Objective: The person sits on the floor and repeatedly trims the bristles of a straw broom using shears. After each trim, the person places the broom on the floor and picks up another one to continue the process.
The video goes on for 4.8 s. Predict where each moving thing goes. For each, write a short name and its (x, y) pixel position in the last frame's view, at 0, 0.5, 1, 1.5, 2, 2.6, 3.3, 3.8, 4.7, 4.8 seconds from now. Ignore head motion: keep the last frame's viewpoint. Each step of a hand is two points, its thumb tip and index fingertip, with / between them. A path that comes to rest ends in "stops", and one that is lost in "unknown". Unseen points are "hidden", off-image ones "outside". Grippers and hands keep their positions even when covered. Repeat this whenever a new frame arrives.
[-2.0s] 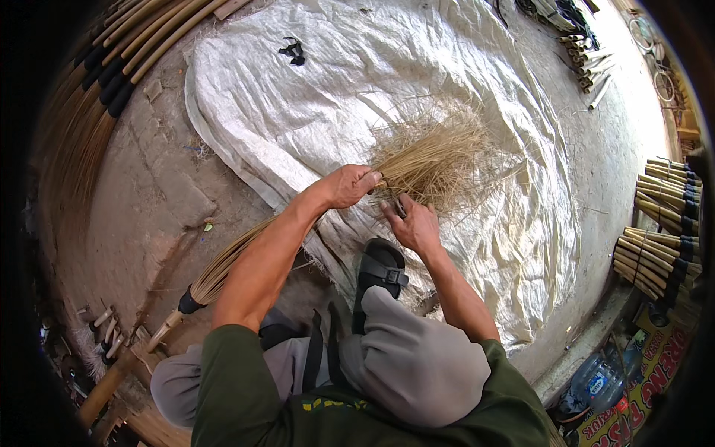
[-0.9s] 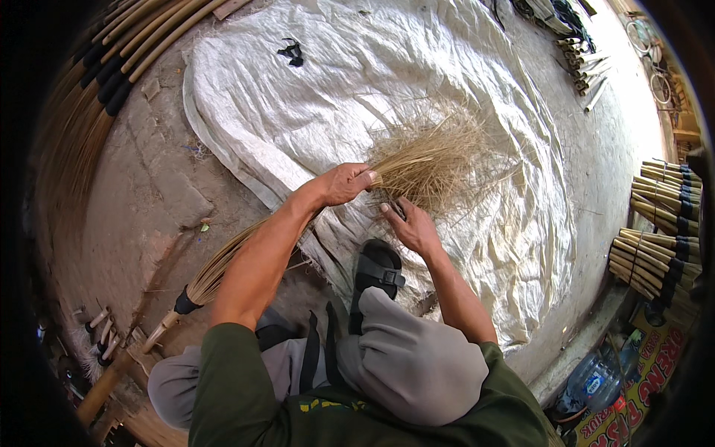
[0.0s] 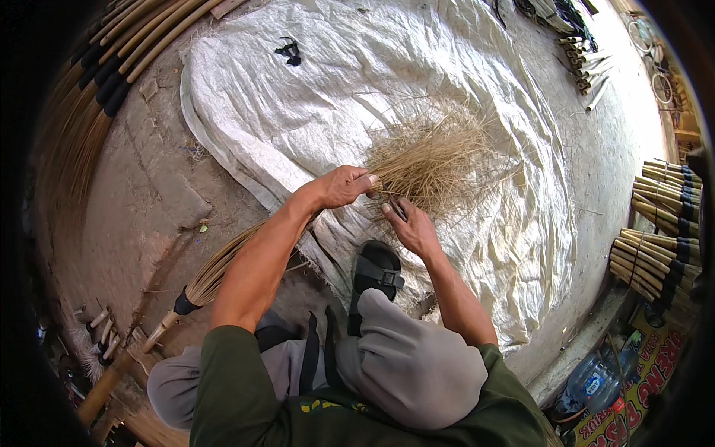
left hand: (379, 180)/(372, 196) (373, 174)/(369, 187) (376, 181)/(369, 194) (381, 188)/(372, 198) (381, 186)/(381, 186) (378, 187)/(381, 182) (379, 187)/(380, 185) (379, 192)/(378, 193) (380, 191)/(369, 203) (378, 191)/(366, 204)
right hand: (384, 208)/(397, 214) (386, 208)/(400, 215) (384, 209)/(398, 212) (392, 208)/(405, 207) (379, 215)/(387, 227) (375, 215)/(389, 221) stops

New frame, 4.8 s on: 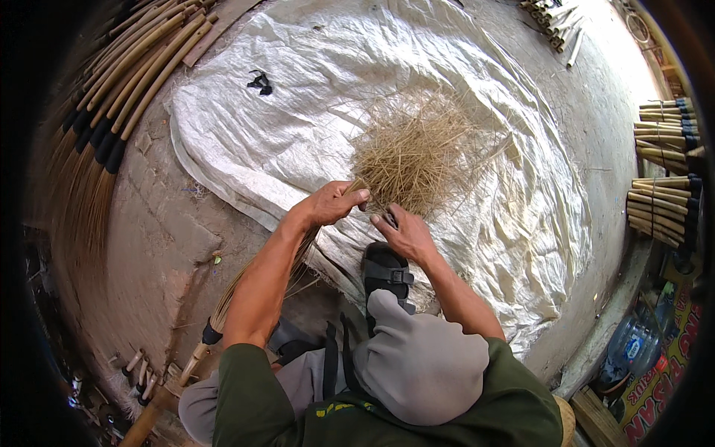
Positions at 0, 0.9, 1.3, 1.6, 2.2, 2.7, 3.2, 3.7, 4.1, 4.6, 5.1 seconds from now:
metal shears: (389, 218) (392, 216) (394, 227) (348, 232) (332, 241) stops
straw broom with black binding: (212, 332) (214, 335) (210, 335) (244, 291) (191, 330) (152, 239) (80, 306) (118, 358) (118, 392) (126, 378) (126, 378)
left hand: (367, 194)/(361, 209) (373, 198)/(363, 216) (362, 204)/(355, 197) (330, 181)/(312, 161) (143, 335)/(131, 320) (154, 333)/(146, 341) (102, 329)/(113, 314) (164, 324)/(169, 328) (134, 361)/(140, 368) (133, 253)/(132, 253) (165, 215)/(158, 223)
right hand: (374, 219)/(389, 219) (378, 218)/(394, 219) (379, 234)/(398, 227) (332, 251)/(344, 209) (272, 188)/(263, 197) unknown

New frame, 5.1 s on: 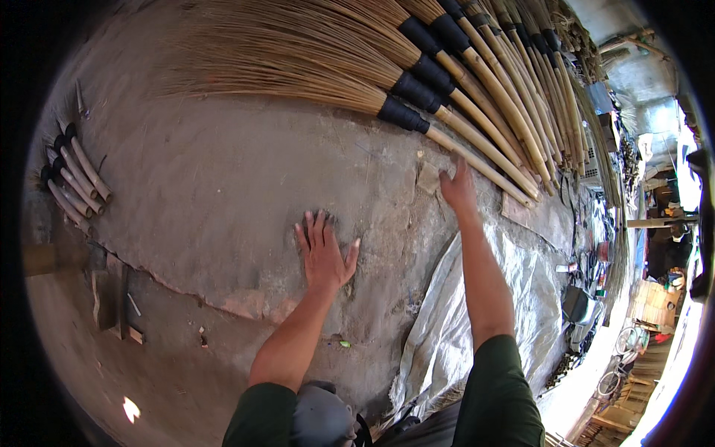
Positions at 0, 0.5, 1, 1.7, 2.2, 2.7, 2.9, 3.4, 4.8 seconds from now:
metal shears: (411, 404) (411, 404) (411, 404) (411, 404) (411, 404) (411, 404) (411, 404) (411, 404) (395, 408)
straw broom with black binding: (417, 92) (420, 97) hidden (509, 378) (426, 432) (333, 408) (311, 393) (283, 386) (343, 426)
left hand: (353, 243)/(328, 219) (356, 241)/(332, 214) (318, 201)/(319, 205) (529, 375)/(528, 348) (507, 405)/(529, 351) (419, 404)/(426, 388) (400, 393)/(408, 379) (380, 385)/(391, 366) (453, 392)/(446, 380)
right hand: (442, 171)/(456, 151) (463, 140)/(474, 124) (687, 290)/(682, 273) (476, 380)/(479, 350) (483, 399)/(484, 374) (477, 398)/(476, 388) (471, 387)/(468, 386) (463, 374)/(458, 375) (395, 404)/(410, 400)

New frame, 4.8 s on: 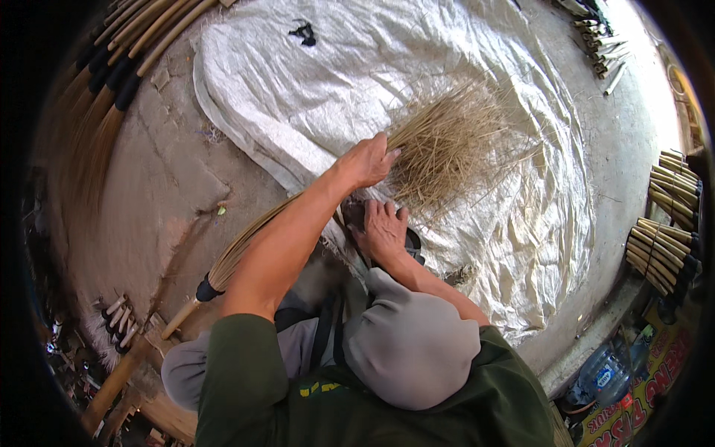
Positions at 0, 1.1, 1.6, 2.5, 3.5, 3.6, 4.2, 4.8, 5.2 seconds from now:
metal shears: (353, 229) (423, 194) (423, 193) (420, 187) (421, 190) (425, 192) (424, 191) stops
left hand: (398, 152)/(380, 147) (396, 148)/(383, 150) (398, 157)/(386, 156) (395, 149)/(389, 149) (401, 157)/(400, 168) (400, 155)/(398, 167) (401, 158)/(396, 171) (404, 161)/(398, 175) (401, 160)/(391, 176)
right hand: (359, 224)/(372, 205) (415, 200)/(425, 207) (413, 195)/(425, 199) (407, 188)/(423, 198) (408, 191)/(423, 198) (412, 193)/(426, 202) (411, 189)/(425, 199) stops

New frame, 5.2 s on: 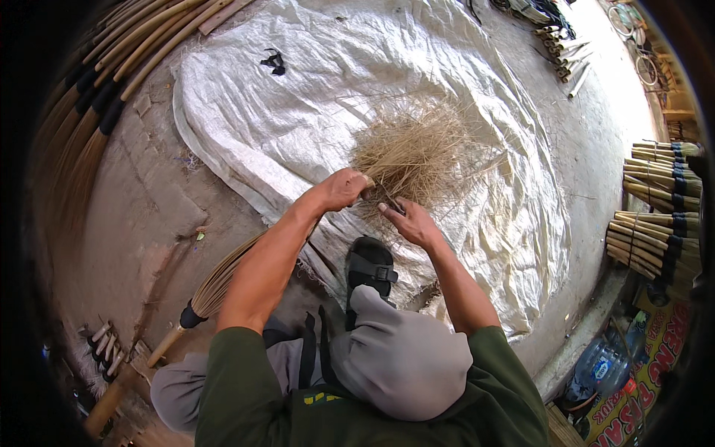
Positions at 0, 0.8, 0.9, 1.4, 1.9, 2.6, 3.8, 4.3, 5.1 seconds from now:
metal shears: (393, 203) (387, 198) (387, 199) (390, 204) (394, 198) (337, 237) (319, 236) stops
straw broom with black binding: (192, 315) (192, 316) (193, 314) (192, 315) (193, 316) (176, 312) (172, 314) (172, 280) (93, 228)
left hand: (367, 180)/(359, 196) (368, 181)/(365, 200) (368, 181)/(365, 199) (365, 178)/(365, 199) (371, 186)/(369, 206) (343, 156)/(335, 153) (116, 194)/(107, 144) (160, 318)/(146, 315) (124, 257)/(130, 255)
right hand: (380, 209)/(391, 214) (377, 206)/(389, 208) (375, 210)/(389, 206) (382, 209)/(390, 217) (383, 206)/(395, 206) (331, 241)/(342, 226) (264, 201)/(251, 208) (207, 96)/(201, 113) (187, 267)/(192, 254)

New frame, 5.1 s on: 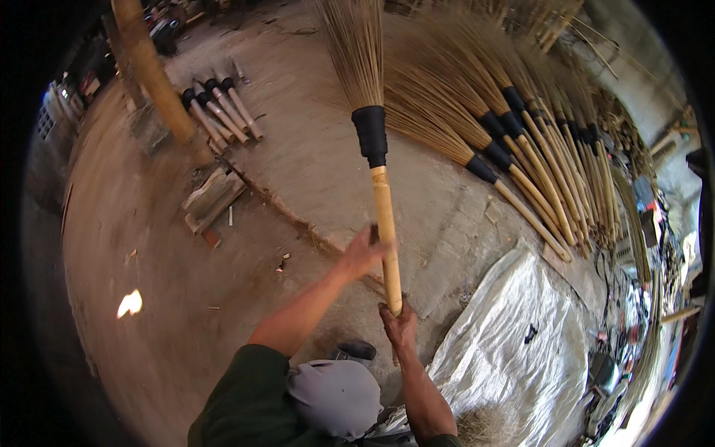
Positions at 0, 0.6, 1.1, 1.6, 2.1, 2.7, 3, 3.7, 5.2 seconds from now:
straw broom with black binding: (370, 134) (256, 107) (201, 80) stops
straw broom with black binding: (481, 170) (481, 170) (481, 170) (481, 170) (480, 175) (640, 148) (677, 208) (470, 406) (335, 311)
left hand: (399, 244)/(389, 239) (304, 203)/(297, 207) (306, 142)/(291, 135) (429, 242)/(418, 225) (429, 242)/(418, 224) (421, 220)/(415, 215) (527, 167)/(506, 169) (538, 420)/(561, 364) (393, 372)/(408, 360)
right hand: (379, 306)/(388, 306) (385, 283)/(400, 261) (393, 285)/(404, 266) (490, 227)/(499, 219) (500, 204)/(507, 191) (640, 197)/(650, 194) (643, 242)/(633, 229) (515, 400)/(516, 380) (471, 385)/(463, 389)

